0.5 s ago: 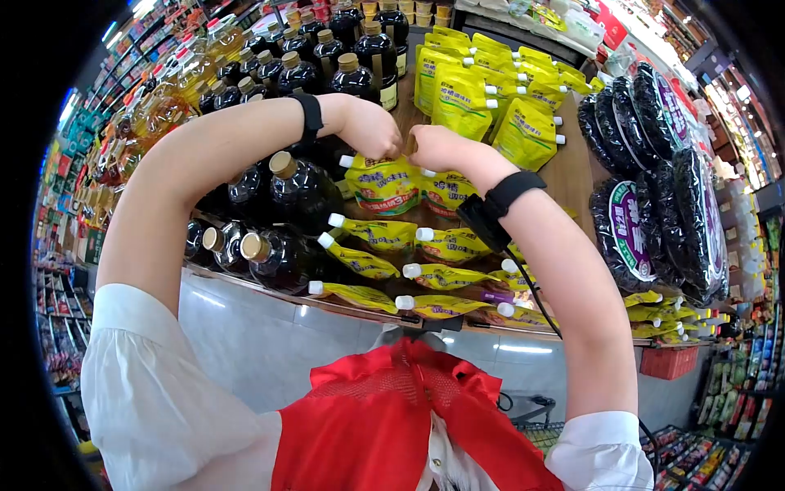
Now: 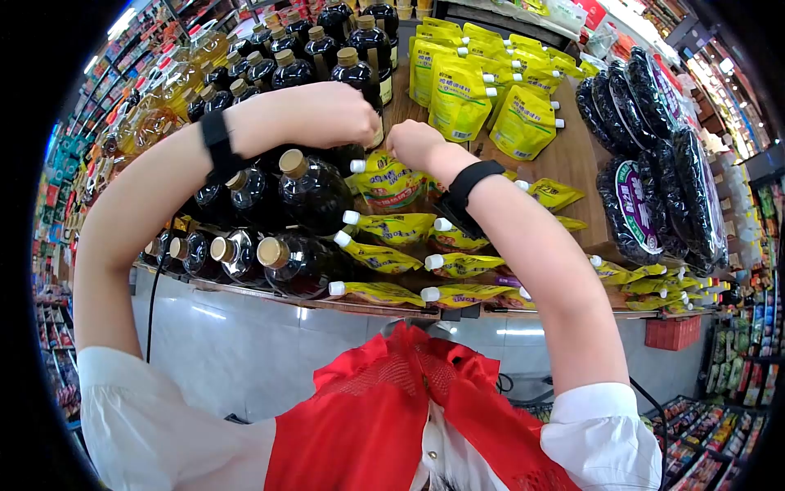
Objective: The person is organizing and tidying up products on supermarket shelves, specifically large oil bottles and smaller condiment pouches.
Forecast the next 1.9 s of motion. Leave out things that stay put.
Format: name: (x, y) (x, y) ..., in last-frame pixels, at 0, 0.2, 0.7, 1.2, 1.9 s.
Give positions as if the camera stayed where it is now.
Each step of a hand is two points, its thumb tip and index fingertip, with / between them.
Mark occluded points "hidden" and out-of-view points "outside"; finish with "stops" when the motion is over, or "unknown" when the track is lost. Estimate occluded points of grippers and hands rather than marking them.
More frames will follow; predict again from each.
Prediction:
yellow spouted seasoning pouch: (390, 183) (391, 176) (393, 171) (415, 169) (415, 169)
left hand: (348, 138)/(352, 135) (290, 171)/(300, 164) (292, 189)/(301, 181) (485, 303)/(519, 286) (609, 364)/(609, 355)
right hand: (393, 149)/(392, 146) (395, 140)/(396, 139) (399, 147)/(400, 141) (615, 314)/(619, 299) (658, 277)/(665, 267)

